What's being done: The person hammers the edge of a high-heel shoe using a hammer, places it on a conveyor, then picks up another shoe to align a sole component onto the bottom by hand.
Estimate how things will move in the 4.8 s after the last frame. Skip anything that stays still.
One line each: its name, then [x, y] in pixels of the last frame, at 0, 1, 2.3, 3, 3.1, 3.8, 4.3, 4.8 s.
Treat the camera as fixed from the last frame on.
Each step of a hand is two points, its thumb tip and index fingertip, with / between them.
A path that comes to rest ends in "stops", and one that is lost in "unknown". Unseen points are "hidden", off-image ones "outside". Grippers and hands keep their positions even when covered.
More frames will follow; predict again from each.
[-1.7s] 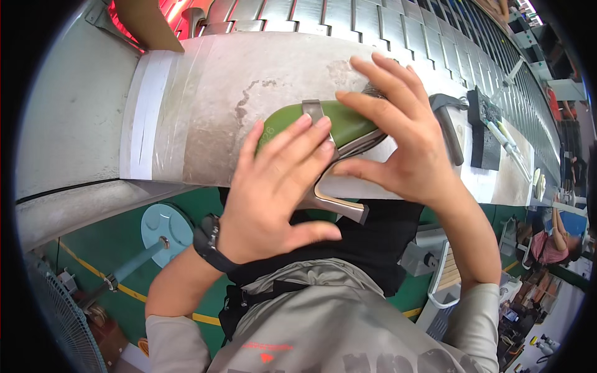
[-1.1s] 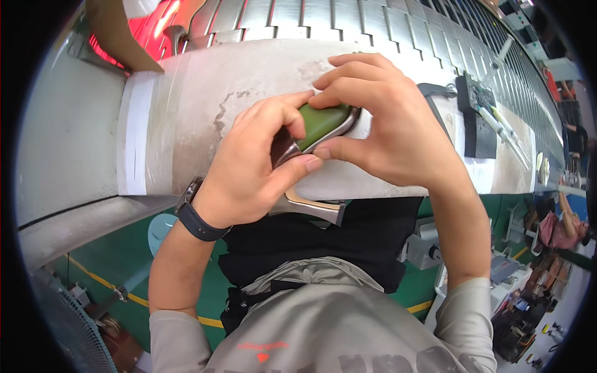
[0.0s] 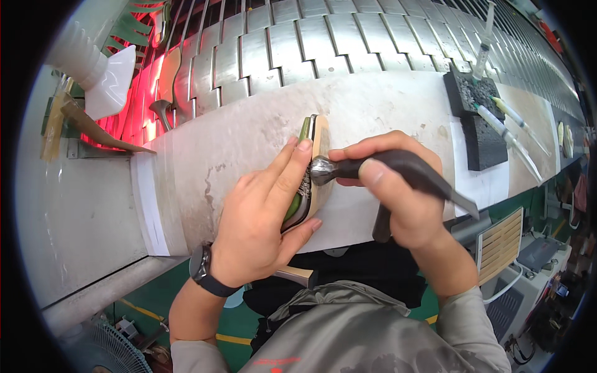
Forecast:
silver high-heel shoe on green last: [294, 196] [287, 206] [290, 207] [275, 212] [277, 212] [278, 210] [276, 213] [287, 207]
cobbler's hammer: [396, 177] [380, 203] [367, 232] [332, 284] [307, 292] [303, 298] [328, 292] [378, 121]
left hand: [304, 220]/[303, 138] [303, 224]/[300, 140] [308, 229]/[300, 142] [279, 221]/[273, 163] [278, 214]/[278, 169] [279, 214]/[277, 176] [282, 213]/[273, 167] [310, 215]/[286, 145]
right hand: [359, 162]/[349, 147] [368, 203]/[355, 182] [340, 231]/[335, 197] [315, 267]/[323, 241] [299, 274]/[301, 252] [292, 284]/[285, 262] [310, 268]/[313, 239] [338, 97]/[334, 98]

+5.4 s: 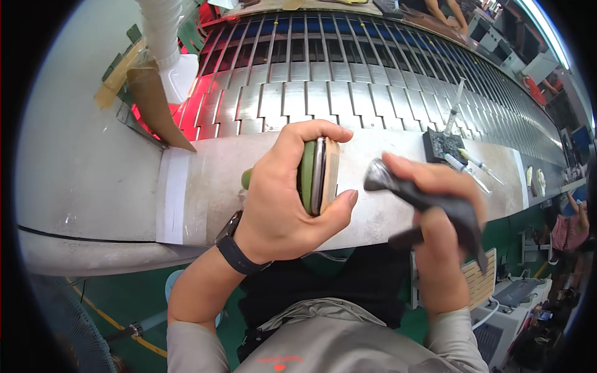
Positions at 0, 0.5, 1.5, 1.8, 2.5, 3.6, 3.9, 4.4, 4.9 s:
silver high-heel shoe on green last: [310, 182] [304, 193] [276, 209] [276, 209] [276, 211] [277, 209] [277, 211] [277, 216] [281, 220]
cobbler's hammer: [434, 205] [449, 198] [365, 229] [357, 232] [342, 291] [351, 210] [332, 171] [303, 153] [313, 159]
left hand: [342, 192]/[334, 130] [355, 205]/[375, 156] [316, 251]/[295, 238] [305, 247]/[300, 238] [314, 254]/[294, 237] [306, 256]/[303, 244] [308, 259]/[306, 247] [315, 258]/[306, 250] [314, 264]/[312, 252]
right hand: [430, 211]/[419, 168] [413, 214]/[416, 170] [348, 237]/[347, 221] [326, 247]/[324, 224] [315, 299]/[321, 274] [334, 221]/[331, 211] [307, 185]/[314, 190] [282, 158]/[287, 158] [292, 179]/[295, 175]

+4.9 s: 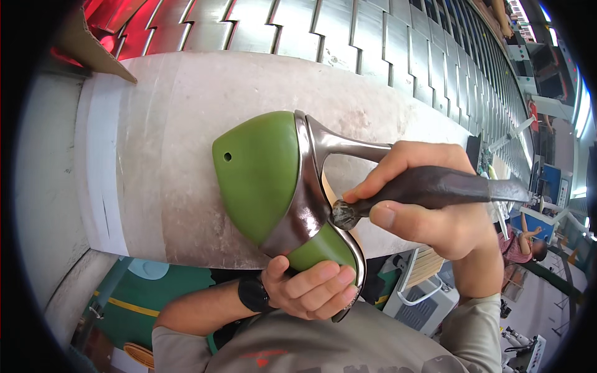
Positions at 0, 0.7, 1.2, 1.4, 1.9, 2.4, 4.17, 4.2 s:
silver high-heel shoe on green last: [294, 213] [294, 207] [280, 211] [280, 209] [273, 314] [298, 191] [336, 234] [338, 239]
cobbler's hammer: [431, 188] [491, 216] [412, 194] [457, 205] [431, 221] [401, 239] [393, 263] [398, 250]
left hand: [344, 289]/[351, 284] [334, 262]/[336, 269] [328, 266]/[337, 269] [325, 266]/[333, 270] [337, 346]/[250, 241] [358, 157]/[308, 101] [351, 235]/[358, 171] [343, 248]/[361, 180]
right hand: [383, 212]/[370, 187] [512, 195]/[477, 163] [363, 167]/[343, 168] [467, 165]/[419, 157] [430, 198]/[406, 182] [391, 246]/[383, 234] [389, 253]/[405, 243] [399, 243]/[416, 235]

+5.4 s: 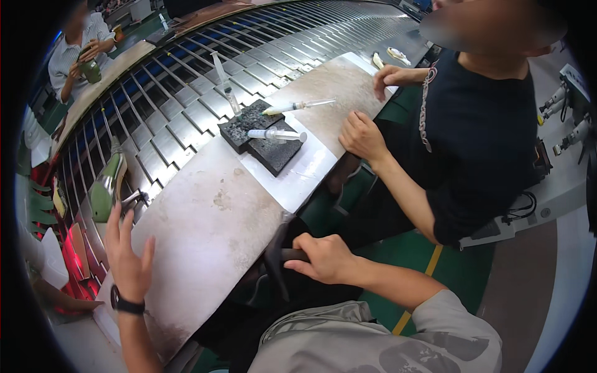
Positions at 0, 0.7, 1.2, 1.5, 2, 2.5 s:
silver high-heel shoe on green last: [110, 184] [110, 184] [98, 189] [95, 182] [117, 160] [120, 165]
cobbler's hammer: [280, 256] [338, 247] [342, 257] [342, 258] [358, 250] [279, 237]
left hand: [144, 239]/[128, 210] [126, 263]/[108, 245] [99, 203]/[87, 205] [97, 181]/[72, 174] [116, 151]/[93, 150] [100, 270]/[86, 267]
right hand: [288, 263]/[302, 246] [339, 250]/[350, 248] [343, 260]/[352, 259] [344, 259]/[352, 259] [353, 258]/[362, 257] [281, 249]/[282, 234]

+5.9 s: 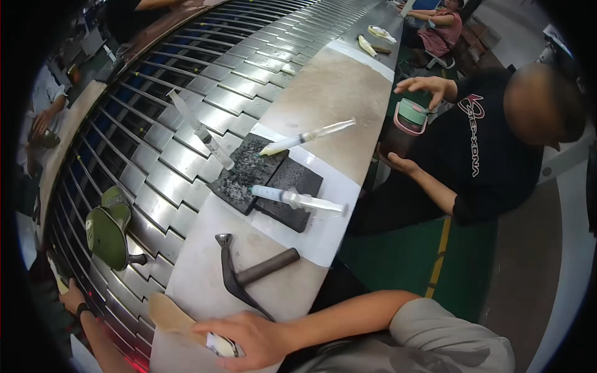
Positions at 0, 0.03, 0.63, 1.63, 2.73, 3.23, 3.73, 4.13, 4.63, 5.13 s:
tan sole with silver heel: [191, 326] [189, 328] [207, 343] [200, 339] [200, 349] outside outside outside outside outside
soleless shoe upper on last: [59, 278] [58, 280] outside outside hidden hidden hidden outside hidden hidden
left hand: [67, 276]/[58, 291] [67, 279]/[59, 294] outside unknown
right hand: [222, 361]/[196, 326] [222, 359]/[195, 325] [216, 353]/[197, 321] [214, 353]/[202, 323] [212, 356]/[216, 355] outside outside [238, 364]/[212, 337] [338, 362]/[309, 347] [290, 355]/[284, 352]

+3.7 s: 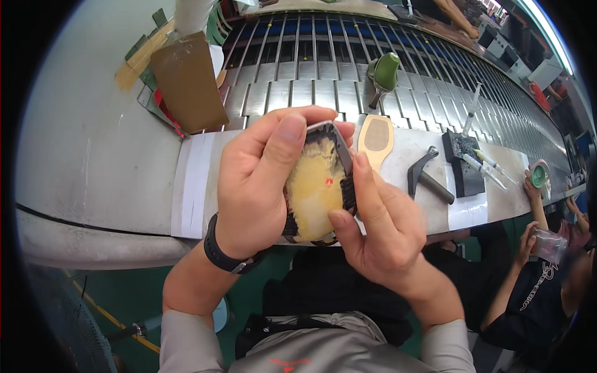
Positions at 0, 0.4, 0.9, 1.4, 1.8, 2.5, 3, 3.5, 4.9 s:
tan sole with silver heel: [374, 149] [374, 149] [369, 252] [364, 248] [330, 312] [101, 262] [79, 256] [64, 220] [101, 230]
soleless shoe upper on last: [315, 186] [302, 158] [303, 171] [310, 193] [307, 211] [269, 217] [268, 219] [289, 202] [227, 222]
left hand: [287, 113]/[328, 109] [256, 68]/[306, 72] [275, 96]/[311, 84] [279, 130]/[323, 109] [282, 164]/[328, 124] [294, 300]/[327, 168] [286, 248]/[325, 167] [320, 253]/[343, 148] [207, 238]/[258, 181]
right hand: [334, 200]/[358, 150] [372, 193]/[387, 165] [393, 283]/[373, 263] [358, 252]/[353, 247] [345, 291]/[334, 280] [311, 271]/[297, 264] [311, 277]/[298, 272] [335, 259]/[312, 256] [289, 275]/[303, 276]

